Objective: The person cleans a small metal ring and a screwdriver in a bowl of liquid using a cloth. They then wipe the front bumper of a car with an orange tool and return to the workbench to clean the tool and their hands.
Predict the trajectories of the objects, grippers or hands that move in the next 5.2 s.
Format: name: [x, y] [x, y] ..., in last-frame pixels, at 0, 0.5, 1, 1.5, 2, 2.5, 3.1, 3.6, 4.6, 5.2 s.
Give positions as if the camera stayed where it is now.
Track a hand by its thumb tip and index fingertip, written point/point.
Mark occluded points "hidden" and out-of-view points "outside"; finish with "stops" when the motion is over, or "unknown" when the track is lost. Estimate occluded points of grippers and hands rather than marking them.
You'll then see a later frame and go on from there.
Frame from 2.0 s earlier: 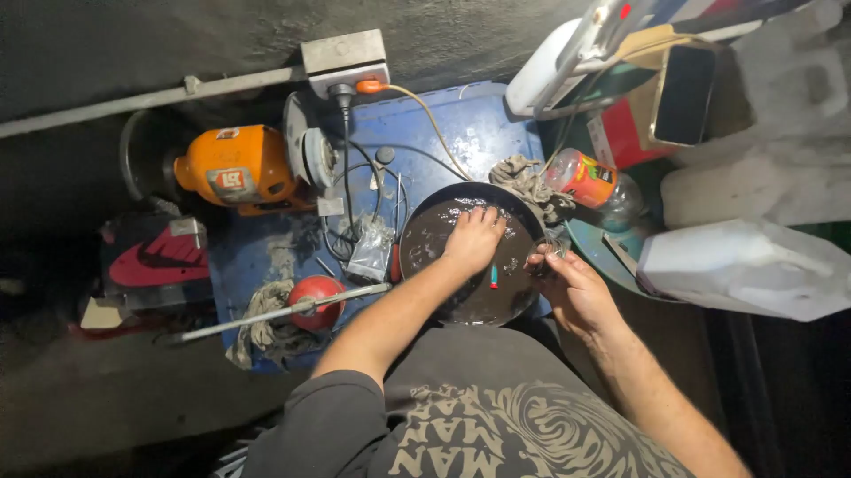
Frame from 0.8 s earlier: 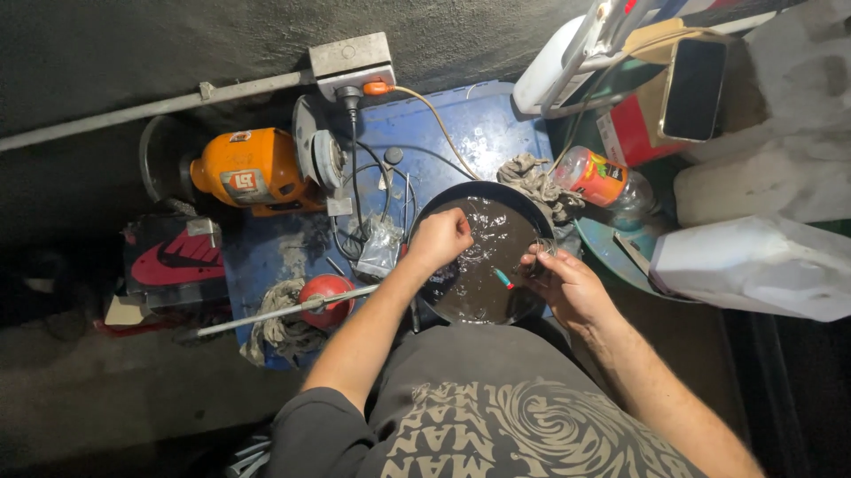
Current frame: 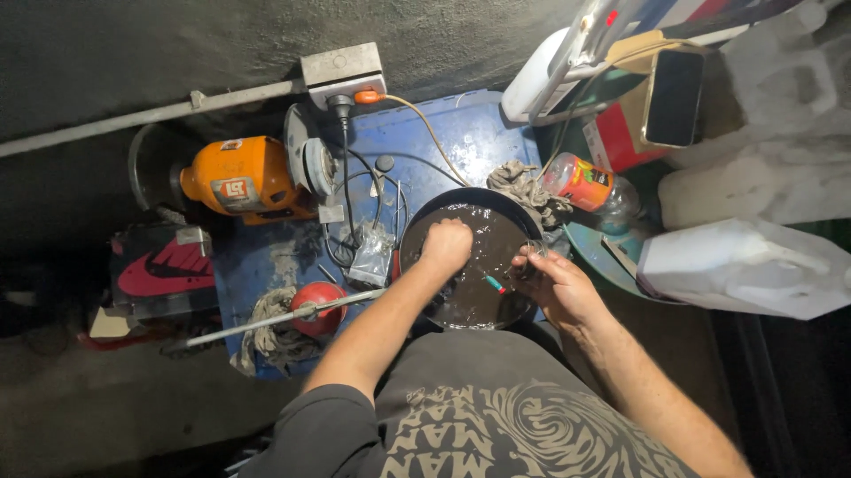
bunch of metal rings: [535, 251] [521, 247] [528, 257] [515, 258] [505, 248] [506, 245] [501, 271] [525, 262] [541, 255] [533, 256]
left hand: [460, 241]/[458, 241] [458, 257]/[452, 248] [453, 259]/[451, 254] [470, 256]/[461, 254] [489, 261]/[480, 265] [489, 267]/[479, 263] [495, 297]/[506, 256] [472, 254]/[462, 226] [447, 268]/[446, 271] [445, 276]/[443, 275]
right hand: [532, 255]/[522, 250] [521, 249]/[512, 242] [530, 254]/[518, 248] [530, 247]/[505, 245] [506, 252]/[494, 244] [503, 252]/[496, 245] [497, 272]/[488, 266] [525, 264]/[513, 261] [541, 254]/[529, 252] [531, 257]/[519, 253]

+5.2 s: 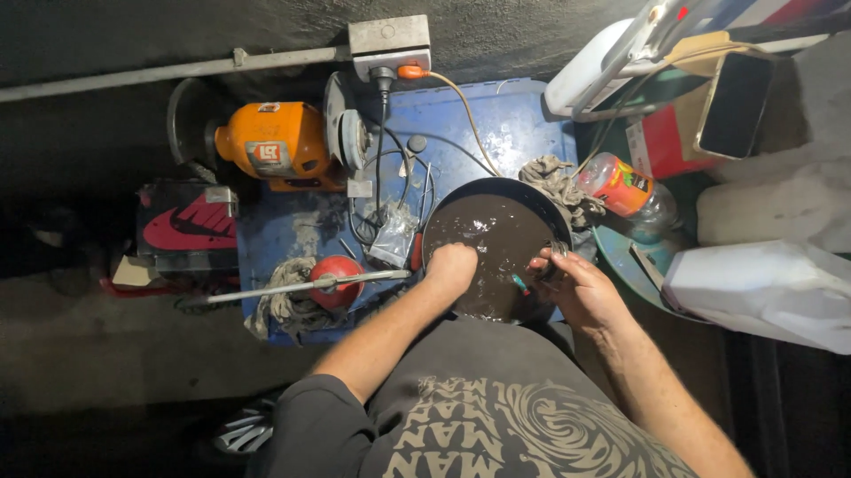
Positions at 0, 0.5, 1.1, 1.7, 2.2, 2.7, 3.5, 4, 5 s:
bunch of metal rings: [557, 255] [544, 256] [535, 253] [546, 247] [553, 253] [545, 252] [530, 242] [532, 248] [509, 250]
left hand: [462, 265]/[460, 264] [492, 256]/[489, 248] [520, 257]/[522, 246] [486, 231]/[495, 226] [486, 246]/[486, 247] [488, 244]/[487, 234] [479, 224]/[486, 218] [407, 214]/[408, 213] [406, 211]/[408, 217]
right hand: [556, 255]/[543, 251] [548, 251]/[531, 248] [539, 249]/[524, 240] [546, 249]/[532, 240] [557, 253]/[541, 247] [561, 244]/[534, 243] [543, 239]/[516, 235] [543, 241]/[518, 242] [522, 243]/[503, 244]

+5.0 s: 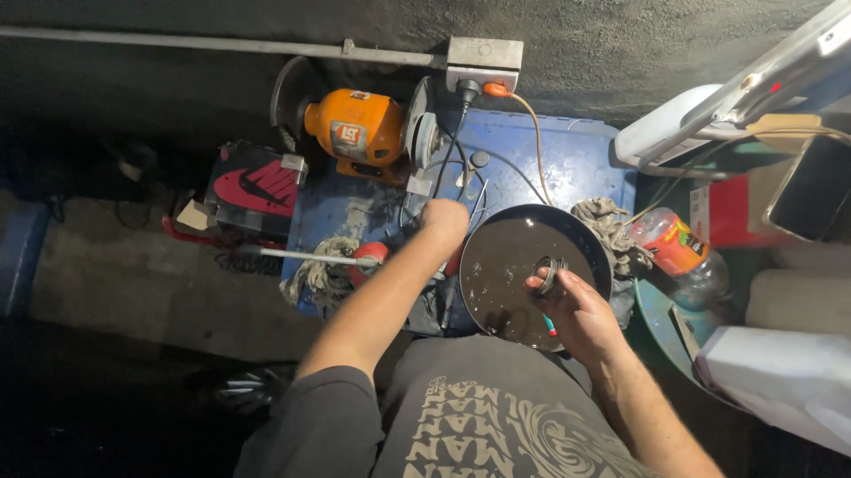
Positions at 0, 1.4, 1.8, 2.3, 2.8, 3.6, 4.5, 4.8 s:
bunch of metal rings: [549, 276] [620, 297] [624, 301] [615, 303] [615, 309] [621, 305] [625, 297] [628, 297]
teal screwdriver with red cap: [548, 323] [551, 293] [561, 270] [572, 288] [581, 293] [642, 317] [620, 316] [650, 338]
left hand: [454, 219]/[454, 225] [526, 290]/[529, 288] [545, 276]/[545, 277] [563, 279]/[568, 278] [552, 280]/[545, 249] [586, 294]/[588, 256] [582, 314]/[590, 302] [607, 324]/[610, 306]
right hand: [564, 272]/[544, 269] [633, 282]/[608, 284] [637, 290]/[613, 292] [627, 292]/[605, 296] [629, 296]/[604, 300] [608, 321]/[600, 307] [612, 308]/[600, 297] [616, 302]/[602, 298]

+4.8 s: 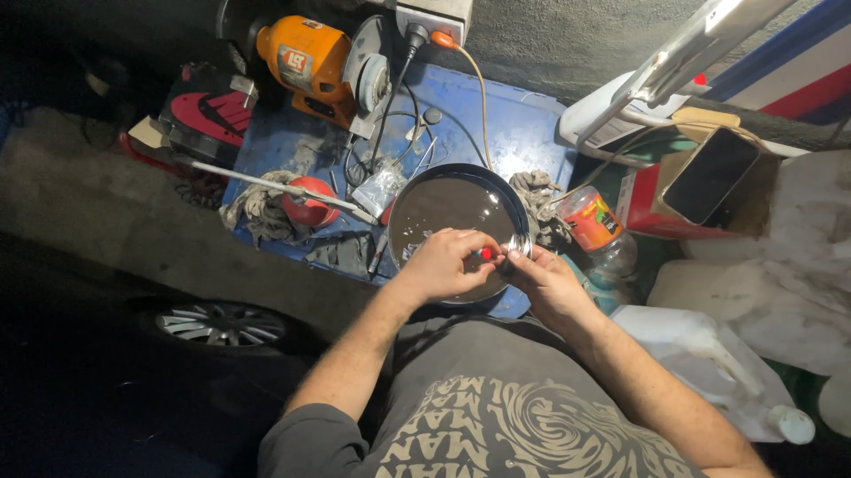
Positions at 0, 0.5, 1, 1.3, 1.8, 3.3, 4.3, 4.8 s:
teal screwdriver with red cap: [484, 255] [488, 270] [360, 236] [438, 227] [437, 204] stops
left hand: [493, 268]/[498, 253] [496, 271]/[484, 265] [363, 242]/[355, 244] [435, 233]/[430, 234] [471, 282]/[474, 282] [486, 254]/[493, 225] [502, 265]/[503, 238] [520, 283]/[524, 231]
right hand: [506, 250]/[498, 248] [502, 247]/[496, 249] [501, 245]/[496, 245] [499, 244]/[492, 244] [522, 249]/[513, 247] [522, 241]/[505, 241] [521, 240]/[504, 241] [536, 242]/[522, 258]

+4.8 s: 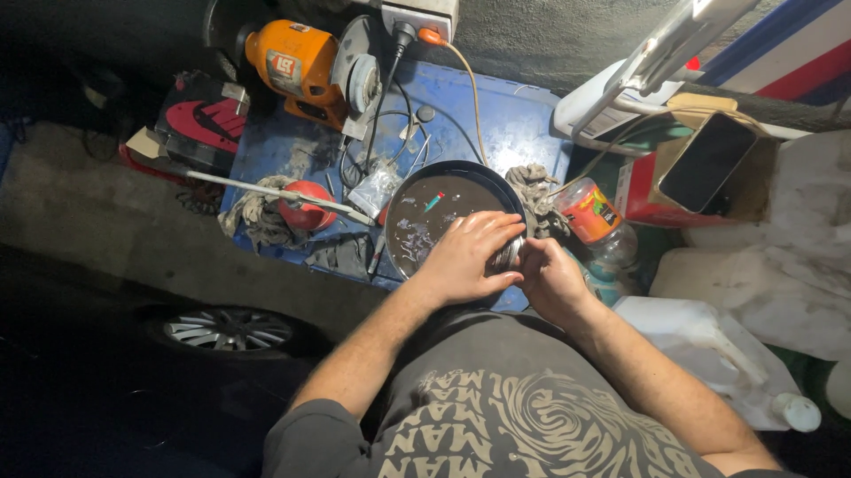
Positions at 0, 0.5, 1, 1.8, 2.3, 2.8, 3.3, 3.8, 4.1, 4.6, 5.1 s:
bunch of metal rings: [508, 254] [512, 255] [503, 252] [514, 253] [505, 250] [504, 248] [507, 248] [516, 185] [529, 144] [518, 136] [502, 135]
left hand: [520, 281]/[521, 228] [523, 277]/[525, 232] [518, 274]/[519, 221] [511, 282]/[524, 227] [507, 287]/[508, 220] [500, 289]/[511, 223] [519, 286]/[521, 234] [509, 216]/[524, 173] [525, 160]/[528, 132] [516, 158]/[516, 120] [476, 197]/[475, 173]
right hand: [535, 238]/[522, 255] [537, 237]/[519, 260] [536, 231]/[492, 254] [534, 211]/[504, 232] [514, 252]/[493, 244] [498, 258]/[486, 260] [502, 247]/[491, 255] [507, 180]/[513, 186] [523, 132]/[522, 138] [528, 123]/[527, 138] [529, 146]/[533, 144]

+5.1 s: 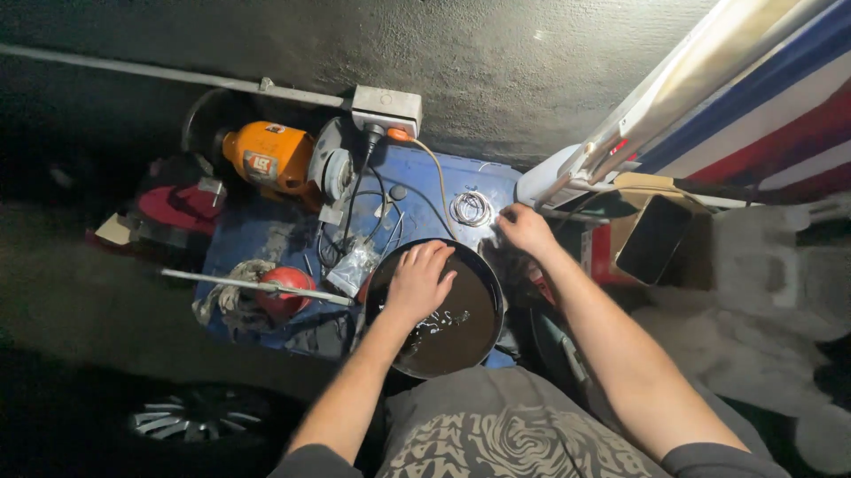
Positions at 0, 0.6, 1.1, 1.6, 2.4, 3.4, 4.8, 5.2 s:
teal screwdriver with red cap: [414, 278] [414, 278] [414, 278] [414, 278] [414, 278] [420, 289] [334, 290] [298, 284]
dirty grey cloth: [505, 260] [503, 277] [514, 317] [538, 307] [291, 363] [329, 343] hidden [363, 342]
left hand: [453, 273]/[450, 250] [466, 328]/[451, 284] [502, 350]/[521, 296] [535, 373]/[536, 351] [250, 379]/[258, 357] [335, 332]/[324, 326] [345, 298]/[340, 287] [311, 296]/[309, 284]
right hand: [499, 217]/[502, 213] [494, 262]/[500, 251] [586, 336]/[563, 320] [565, 302]/[516, 283] [439, 318]/[432, 308] [434, 315]/[439, 288] [329, 339]/[336, 341] [381, 351]/[378, 333]

